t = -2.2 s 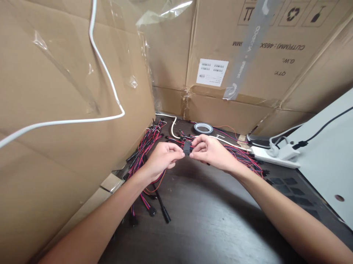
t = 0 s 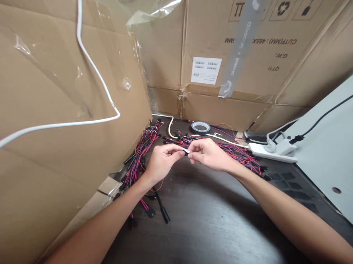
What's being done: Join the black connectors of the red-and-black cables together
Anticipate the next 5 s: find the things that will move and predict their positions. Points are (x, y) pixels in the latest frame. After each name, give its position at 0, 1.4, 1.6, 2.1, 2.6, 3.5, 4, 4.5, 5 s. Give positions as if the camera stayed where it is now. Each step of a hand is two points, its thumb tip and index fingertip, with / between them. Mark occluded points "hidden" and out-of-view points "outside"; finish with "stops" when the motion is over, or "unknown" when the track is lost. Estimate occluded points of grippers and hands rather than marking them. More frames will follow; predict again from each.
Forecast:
red-and-black cable harness: (185, 153) (186, 152) (186, 151) (187, 155) (184, 157) (184, 154) (187, 152) (186, 152) (184, 160)
small piece of black tape: (186, 151) (187, 150) (187, 150) (187, 154) (185, 166) (184, 149) (186, 148) (187, 152) (187, 168)
left hand: (186, 152)/(186, 153) (184, 156)/(190, 155) (184, 155)/(190, 155) (182, 158)/(188, 161) (185, 160)/(177, 163) (188, 158)/(181, 162) (183, 159)/(189, 157) (184, 157)/(187, 158) (188, 164)/(179, 166)
right hand: (190, 156)/(189, 159) (187, 151)/(194, 161) (188, 150)/(184, 146) (191, 155)/(188, 152) (193, 158)/(185, 158) (185, 152)/(191, 155) (185, 152)/(191, 155) (187, 150)/(185, 145) (190, 160)/(185, 160)

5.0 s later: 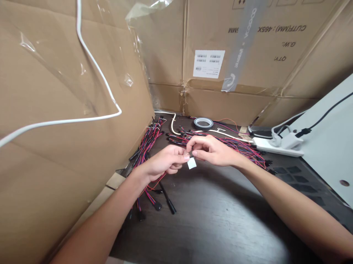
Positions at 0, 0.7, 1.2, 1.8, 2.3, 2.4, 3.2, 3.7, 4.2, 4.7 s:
red-and-black cable harness: (189, 155) (191, 148) (191, 147) (187, 144) (186, 145) (185, 146) stops
small piece of black tape: (191, 163) (197, 145) (196, 139) (192, 143) (190, 144) (190, 148) (196, 152) (197, 150) (196, 149) hidden
left hand: (193, 159)/(183, 161) (186, 150)/(182, 156) (190, 148)/(185, 156) (184, 144)/(179, 151) (185, 146)/(181, 152) (186, 146)/(181, 152) (185, 148)/(180, 156) stops
right hand: (195, 154)/(189, 154) (196, 141)/(200, 146) (195, 142)/(195, 138) (194, 145)/(192, 145) (192, 144)/(188, 147) (192, 147)/(188, 150) (203, 158)/(197, 156) (198, 152)/(192, 153) (196, 151)/(191, 151) (195, 149)/(191, 151)

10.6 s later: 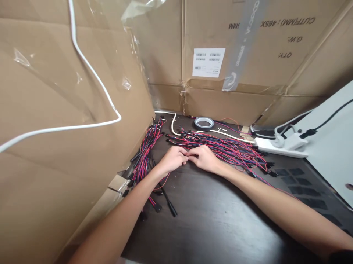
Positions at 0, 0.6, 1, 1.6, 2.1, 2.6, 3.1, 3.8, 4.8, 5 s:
left hand: (187, 159)/(190, 159) (189, 158)/(187, 160) (190, 157)/(187, 157) (193, 156)/(189, 162) (184, 154)/(186, 156) (183, 153)/(181, 160) (184, 158)/(183, 161) (183, 159)/(182, 160) (184, 162)/(184, 165) (183, 162)/(183, 165)
right hand: (188, 157)/(185, 160) (190, 157)/(190, 157) (192, 155)/(190, 155) (192, 154)/(190, 154) (188, 155)/(187, 154) (189, 155)/(189, 157) (189, 157)/(189, 159) (188, 159)/(187, 160) (188, 160)/(187, 164) (188, 162)/(188, 165)

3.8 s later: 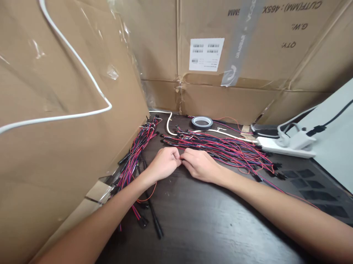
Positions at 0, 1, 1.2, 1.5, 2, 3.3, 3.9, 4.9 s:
red-and-black cable harness: (181, 159) (180, 162) (180, 163) (183, 162) (182, 151) (188, 149) (188, 170) (191, 158)
left hand: (180, 162)/(178, 163) (180, 165)/(181, 168) (179, 165)/(180, 169) (181, 163)/(181, 169) (174, 160)/(179, 157) (176, 162)/(182, 153) (192, 171)/(190, 180) (188, 166)/(182, 176)
right hand: (185, 161)/(184, 163) (185, 163)/(184, 167) (184, 165)/(184, 169) (187, 163)/(186, 168) (190, 149)/(188, 151) (202, 147)/(198, 147) (193, 167)/(191, 169) (211, 143)/(209, 146)

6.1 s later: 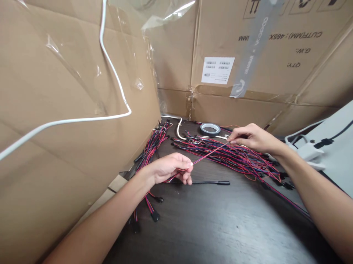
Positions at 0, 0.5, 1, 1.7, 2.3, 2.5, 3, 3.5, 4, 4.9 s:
red-and-black cable harness: (202, 158) (201, 159) (199, 159) (194, 167) (193, 171) (194, 172) (193, 164) (195, 163) (194, 164) (195, 174)
left hand: (195, 167)/(187, 173) (192, 169)/(185, 174) (187, 168)/(180, 172) (190, 173)/(186, 177) (194, 173)/(192, 181) (196, 171)/(196, 182) (190, 167)/(189, 169) (190, 172)/(186, 168) (188, 173)/(184, 168) (197, 179)/(187, 174)
right hand: (230, 142)/(231, 144) (235, 141)/(236, 143) (230, 148)/(232, 151) (200, 167)/(194, 165) (196, 170)/(196, 175) (196, 170)/(196, 177) (200, 164)/(198, 165) (203, 160)/(204, 162) (203, 162)/(204, 164) (198, 174)/(199, 175)

